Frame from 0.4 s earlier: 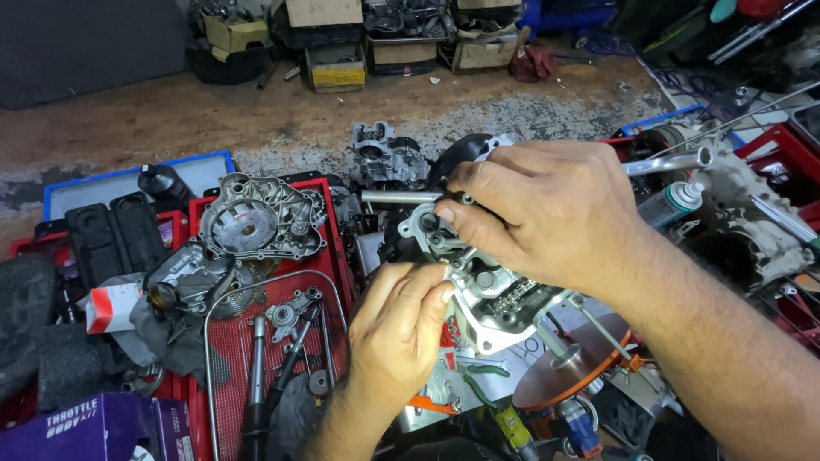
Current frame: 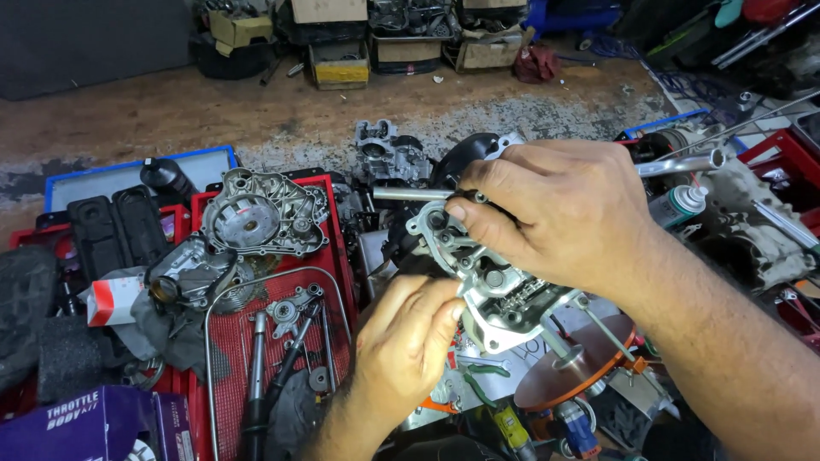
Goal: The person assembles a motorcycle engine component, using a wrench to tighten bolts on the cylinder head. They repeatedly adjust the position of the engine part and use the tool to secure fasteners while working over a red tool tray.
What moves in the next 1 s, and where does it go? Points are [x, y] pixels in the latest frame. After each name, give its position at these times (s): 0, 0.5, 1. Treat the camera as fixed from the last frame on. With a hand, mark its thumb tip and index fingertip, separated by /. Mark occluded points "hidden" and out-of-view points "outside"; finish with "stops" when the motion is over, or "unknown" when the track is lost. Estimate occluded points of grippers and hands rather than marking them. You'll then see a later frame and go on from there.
left hand: [454, 306]/[457, 282] [444, 291]/[449, 271] [444, 302]/[444, 278]

